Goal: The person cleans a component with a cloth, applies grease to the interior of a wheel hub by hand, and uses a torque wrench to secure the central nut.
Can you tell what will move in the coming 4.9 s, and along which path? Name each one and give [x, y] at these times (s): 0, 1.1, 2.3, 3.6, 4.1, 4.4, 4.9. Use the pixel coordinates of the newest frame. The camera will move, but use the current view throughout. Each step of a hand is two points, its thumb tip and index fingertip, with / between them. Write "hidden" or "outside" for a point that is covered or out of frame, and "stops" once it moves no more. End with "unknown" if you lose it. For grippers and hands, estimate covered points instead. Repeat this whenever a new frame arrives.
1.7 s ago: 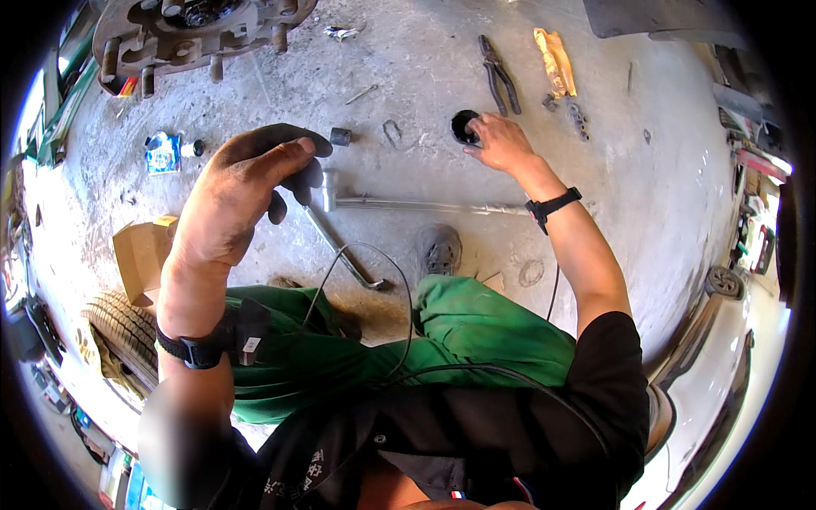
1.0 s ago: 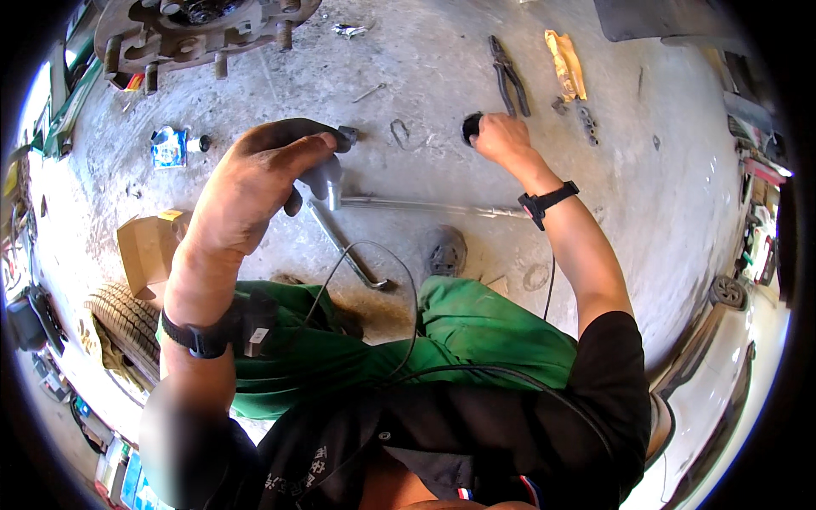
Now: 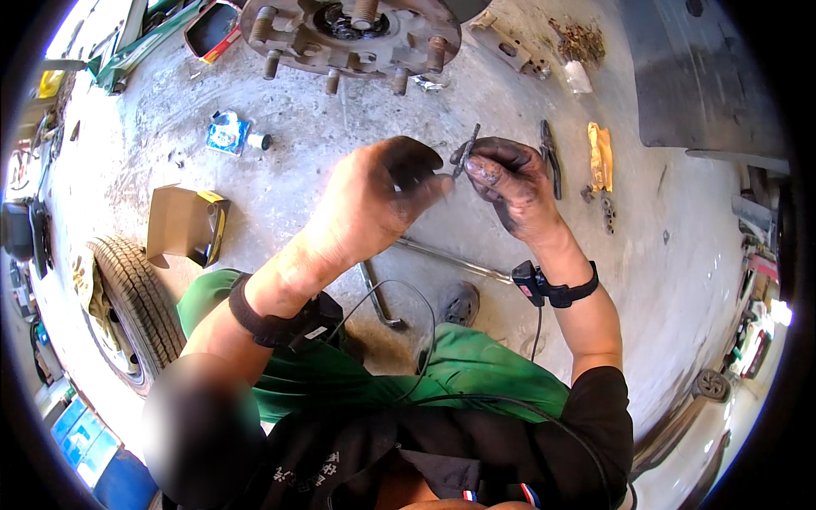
thin metal cotter pin: [467, 149] [419, 135] hidden hidden hidden hidden hidden
left hand: [446, 184]/[427, 169] [397, 153]/[390, 144] [332, 32]/[327, 15] [331, 25]/[343, 7] [340, 24]/[347, 5] [333, 26]/[338, 11] [353, 14]/[344, 8]
right hand: [475, 166]/[463, 163] [446, 139]/[439, 127] [411, 135]/[408, 136] [406, 138]/[401, 139] [396, 133]/[394, 137] [390, 122]/[388, 131] [380, 124]/[380, 136]

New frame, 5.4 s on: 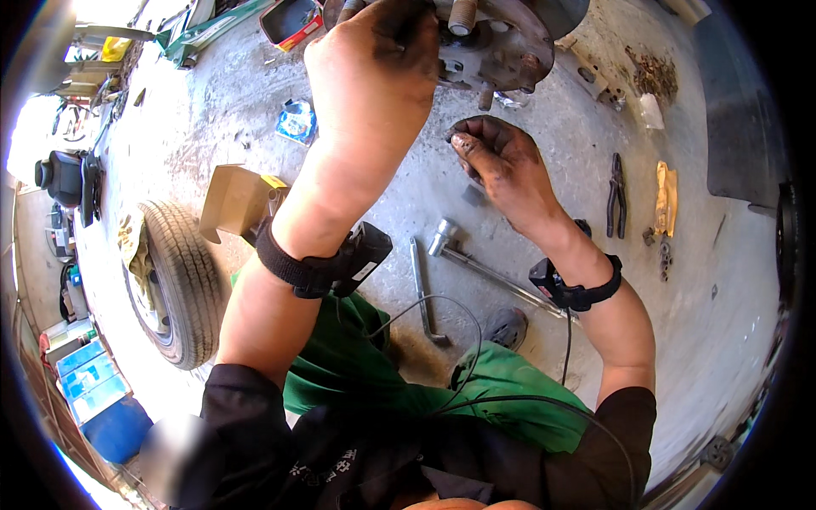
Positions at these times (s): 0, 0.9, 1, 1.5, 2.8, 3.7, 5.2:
left hand: [432, 13]/[429, 16] [448, 27]/[430, 18] [446, 28]/[433, 22] [441, 39]/[423, 34] [437, 230]/[447, 208] [444, 217]/[448, 210] [441, 201]/[447, 194]
right hand: [457, 140]/[456, 149] [479, 128]/[475, 131] [514, 111]/[504, 118] [510, 89]/[502, 107] [480, 112]/[492, 52] [482, 115]/[498, 63] [467, 20]/[478, 28]

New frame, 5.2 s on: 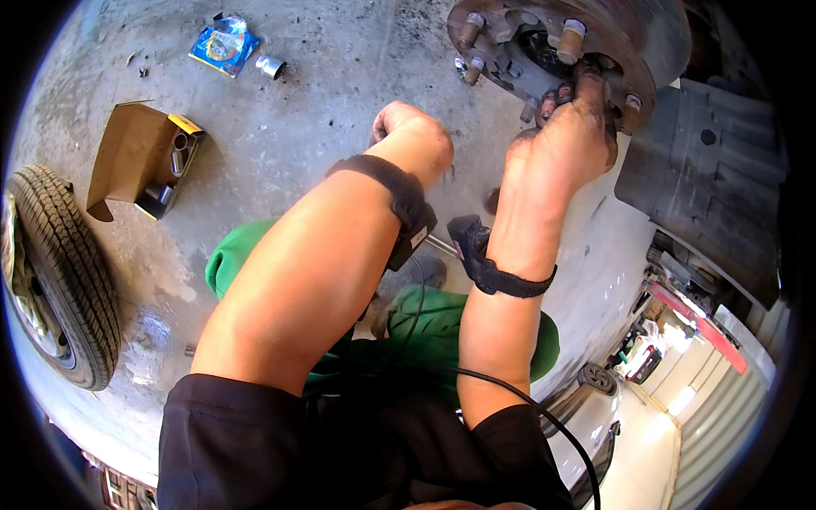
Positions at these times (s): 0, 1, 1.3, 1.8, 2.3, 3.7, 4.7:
left hand: [404, 165]/[403, 155] [415, 166]/[414, 157] [409, 163]/[408, 155] [425, 159]/[418, 150] [462, 139]/[451, 137] [525, 63]/[526, 72] [530, 65]/[531, 75]
right hand: [584, 68]/[582, 75] [590, 70]/[586, 78] [591, 68]/[584, 81] [584, 68]/[584, 80] [593, 68]/[622, 61] [575, 80]/[566, 63] [580, 84]/[594, 87]

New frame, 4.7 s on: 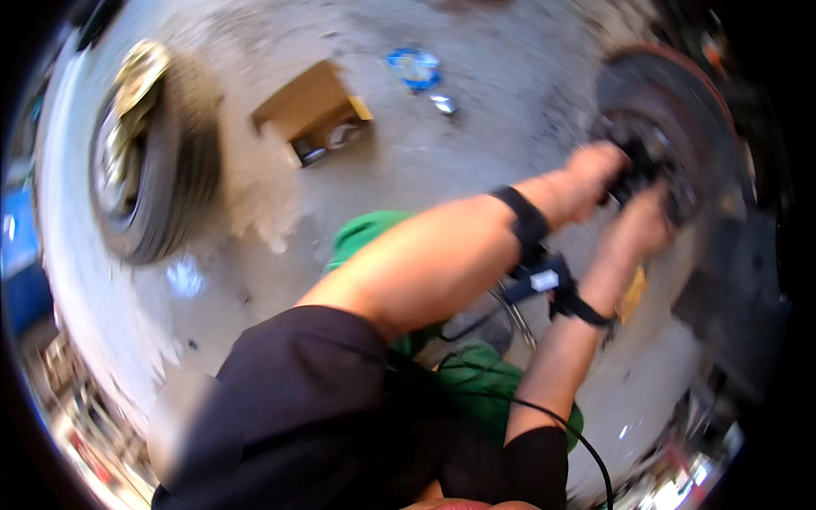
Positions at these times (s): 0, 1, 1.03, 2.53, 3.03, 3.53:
left hand: [619, 150]/[619, 158] [572, 95]/[602, 109] [568, 91]/[598, 105] [601, 138]/[610, 146] [603, 131]/[607, 135] [601, 133]/[605, 138]
right hand: [649, 167]/[661, 173] [620, 122]/[630, 133] [621, 123]/[632, 133] [651, 151]/[659, 148] [649, 143]/[654, 141] [613, 210]/[628, 199]

